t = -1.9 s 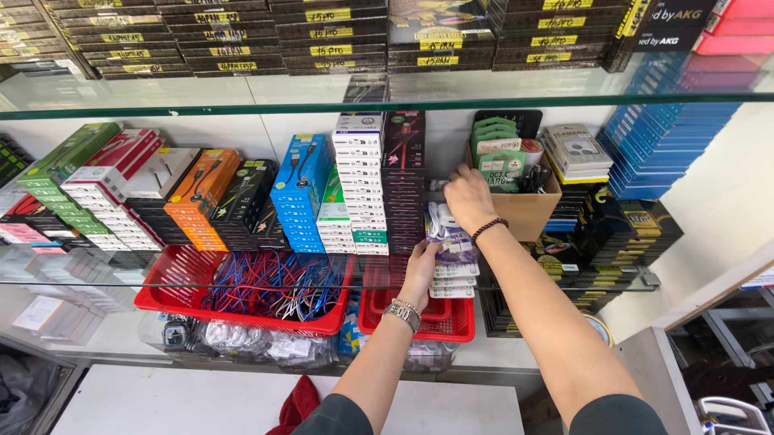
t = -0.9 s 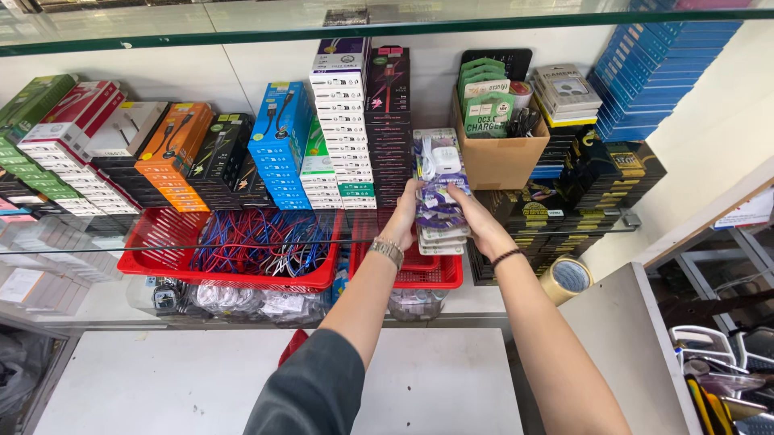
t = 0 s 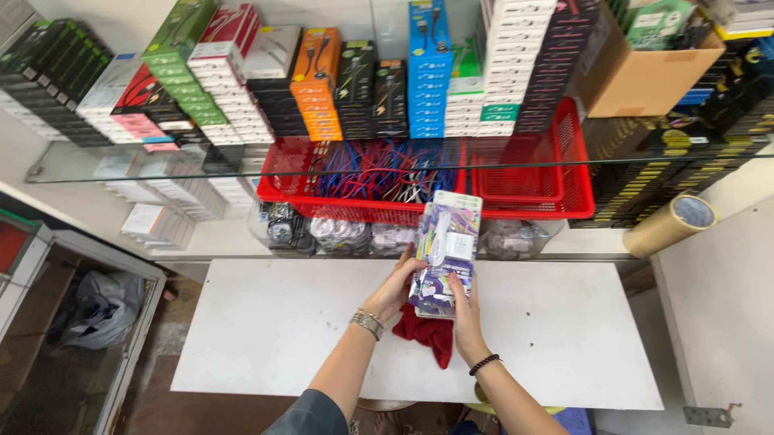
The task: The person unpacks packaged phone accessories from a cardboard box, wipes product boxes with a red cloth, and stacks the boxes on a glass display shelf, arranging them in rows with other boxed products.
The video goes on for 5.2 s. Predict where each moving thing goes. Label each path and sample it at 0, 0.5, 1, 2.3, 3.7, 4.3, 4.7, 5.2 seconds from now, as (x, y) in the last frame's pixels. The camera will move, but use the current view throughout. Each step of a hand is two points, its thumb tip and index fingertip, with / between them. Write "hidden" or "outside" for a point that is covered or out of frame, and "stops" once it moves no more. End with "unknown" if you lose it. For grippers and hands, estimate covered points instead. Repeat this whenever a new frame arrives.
stack of black and pink cable boxes: (556, 66) (556, 66) (556, 66) (552, 38) (538, 50) (549, 62) (569, 76) (616, 185)
pile of purple charger packs: (444, 255) (353, 289) (362, 303) (349, 301) stops
left hand: (425, 263)/(416, 243) (339, 293)/(331, 273) (357, 298)/(331, 279) (528, 126)/(508, 99) (545, 156)/(513, 143) (523, 106)/(535, 115) (542, 65)/(574, 89) (583, 193)/(566, 199)
right hand: (455, 275)/(452, 262) (362, 305)/(358, 301) (391, 302)/(389, 282) (554, 94)/(551, 77) (551, 134)/(544, 113) (573, 100)/(542, 105) (591, 80)/(548, 99) (637, 218)/(603, 212)

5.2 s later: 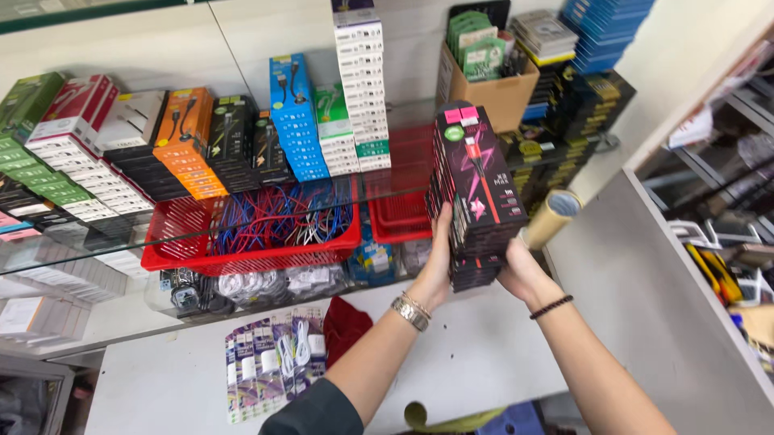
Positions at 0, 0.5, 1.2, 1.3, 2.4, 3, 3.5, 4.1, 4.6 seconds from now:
red cloth: (346, 326) (346, 326) (356, 340) (363, 335) (412, 132) (412, 122) (528, 149) (482, 166) (380, 197)
stack of black and pink cable boxes: (474, 196) (429, 315) (405, 308) stops
left hand: (443, 208)/(444, 213) (404, 327)/(410, 316) (362, 363)/(368, 327) (356, 347)/(360, 315) (421, 183)/(406, 148) (421, 188)/(412, 164) (426, 188)/(410, 153) (374, 160)/(386, 149) (263, 280)/(262, 282)
right hand: (499, 220)/(477, 219) (452, 331)/(436, 325) (435, 277)/(429, 271) (428, 278)/(427, 270) (408, 154)/(403, 130) (411, 135)/(401, 116) (502, 181)/(499, 161) (452, 180)/(470, 170) (391, 209)/(409, 168)

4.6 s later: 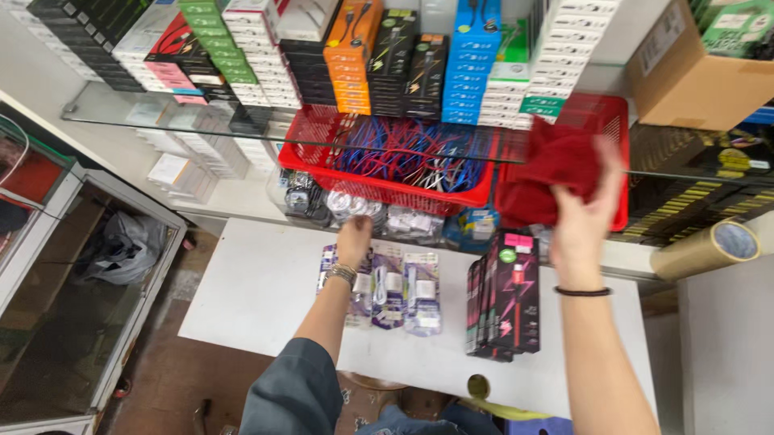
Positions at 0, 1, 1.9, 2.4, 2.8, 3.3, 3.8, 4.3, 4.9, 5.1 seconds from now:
red cloth: (550, 172) (441, 253) (399, 243) (446, 185) (468, 193) (479, 191) (460, 222) (410, 233) (450, 310) (450, 310)
purple charger blister pack: (422, 294) (434, 233) (386, 212) (435, 252) (442, 265) (439, 229) (432, 239) (385, 222) (475, 205) (593, 187)
left hand: (372, 213)/(368, 214) (439, 272)/(446, 230) (378, 194)/(401, 203) (424, 197)/(444, 199) (437, 202)/(441, 237) (442, 190)/(414, 172) (435, 192)/(420, 179) (379, 194)/(388, 193) (465, 163)/(449, 155) (580, 165)/(558, 127)
right hand: (551, 188)/(597, 147) (445, 254)/(465, 227) (416, 278)/(405, 240) (452, 201)/(475, 186) (463, 199)/(497, 180) (467, 206)/(467, 191) (454, 220)/(443, 214) (413, 242)/(429, 226) (490, 249)/(513, 209) (610, 206)/(629, 170)

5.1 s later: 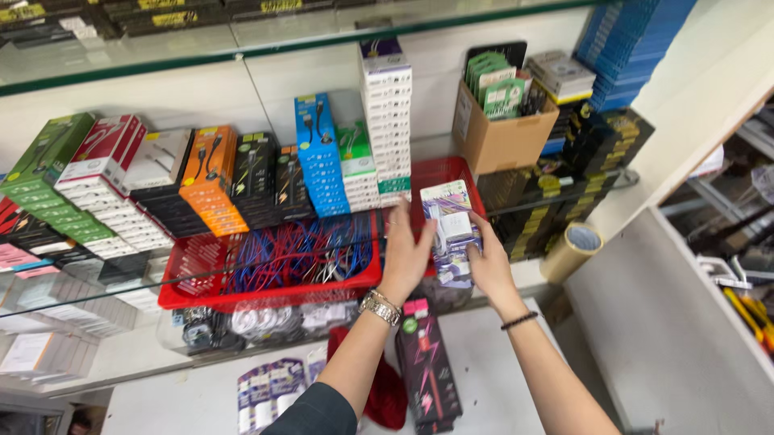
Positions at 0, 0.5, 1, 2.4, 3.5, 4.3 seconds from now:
red cloth: (382, 389) (382, 389) (382, 389) (367, 368) (297, 300) (317, 329)
purple charger blister pack: (452, 233) (446, 169) (444, 159) stops
purple charger blister pack: hidden hidden hidden (330, 382) (296, 379) (283, 347)
left hand: (431, 222)/(406, 197) (439, 227)/(434, 210) (363, 237)/(366, 232) (345, 390)/(344, 344) (272, 309)/(307, 300) (277, 308)/(272, 300)
right hand: (470, 244)/(472, 213) (437, 215)/(437, 189) (419, 211)/(418, 197) (354, 369)/(363, 352) (301, 324)/(319, 293) (307, 322)/(302, 317)

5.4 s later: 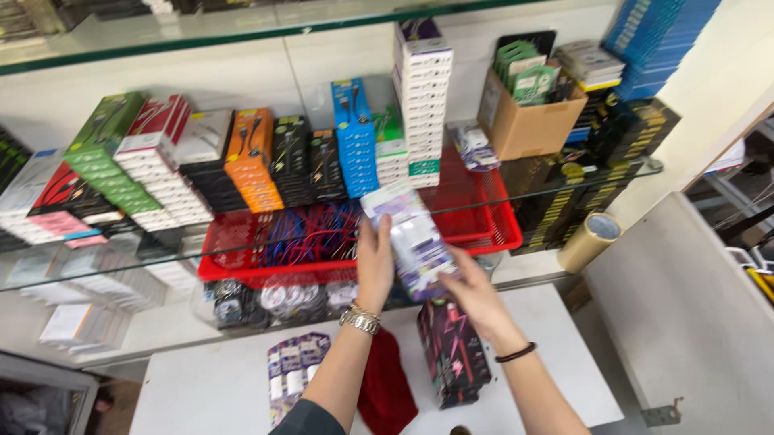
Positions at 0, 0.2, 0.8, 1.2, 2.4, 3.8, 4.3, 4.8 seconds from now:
red cloth: (386, 384) (386, 384) (386, 384) (386, 384) (376, 357) (345, 347) (341, 349) (311, 303)
purple charger blister pack: (410, 240) (491, 194) (470, 141) stops
purple charger blister pack: hidden hidden hidden hidden (331, 359) (295, 289) (305, 277) (285, 290)
left hand: (386, 221)/(378, 211) (460, 206)/(450, 198) (463, 171)/(452, 156) (456, 192)/(456, 184) (343, 360)/(308, 341) (294, 289)/(290, 279) (309, 282)/(297, 278) (311, 297)/(308, 289)
right hand: (441, 276)/(442, 247) (509, 222)/(510, 208) (476, 166)/(469, 161) (484, 187)/(477, 182) (382, 346)/(382, 320) (347, 306)/(338, 308) (358, 291)/(332, 298) (319, 324)/(312, 289)

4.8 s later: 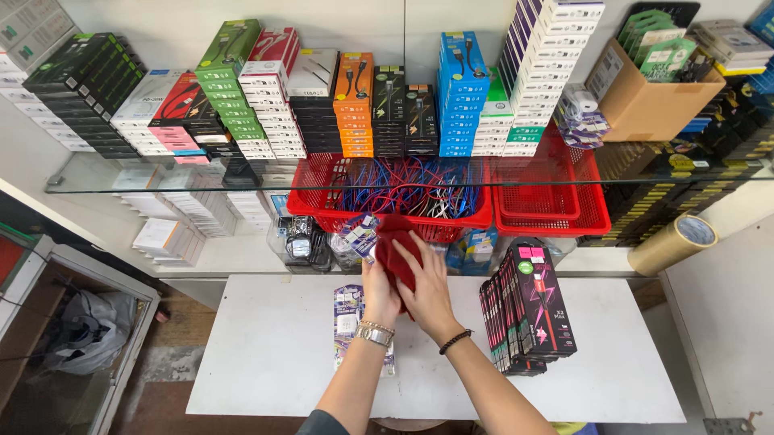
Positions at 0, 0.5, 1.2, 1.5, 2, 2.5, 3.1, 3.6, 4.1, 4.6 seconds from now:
red cloth: (398, 254) (435, 320) (435, 320) (435, 320) (435, 320) (435, 320) (427, 305) (416, 267) (443, 240) (439, 275)
purple charger blister pack: (363, 239) (411, 241) (581, 131) (568, 111) (585, 108) stops
purple charger blister pack: hidden hidden hidden hidden hidden hidden (375, 324) (405, 281) (408, 287) (418, 276)
left hand: (384, 251)/(380, 243) (414, 243)/(395, 227) (562, 149)/(542, 128) (549, 128)/(539, 117) (559, 150)/(556, 141) (418, 197)/(427, 194) (386, 333)/(351, 305) (413, 302)/(398, 273) (419, 292)/(409, 267) (420, 270)/(405, 244)
right hand: (398, 277)/(398, 242) (453, 262)/(445, 254) (594, 164)/(586, 155) (580, 145)/(571, 147) (592, 160)/(577, 159) (467, 209)/(461, 199) (417, 346)/(417, 310) (414, 262)/(417, 247) (443, 226)/(430, 225) (448, 245)/(432, 248)

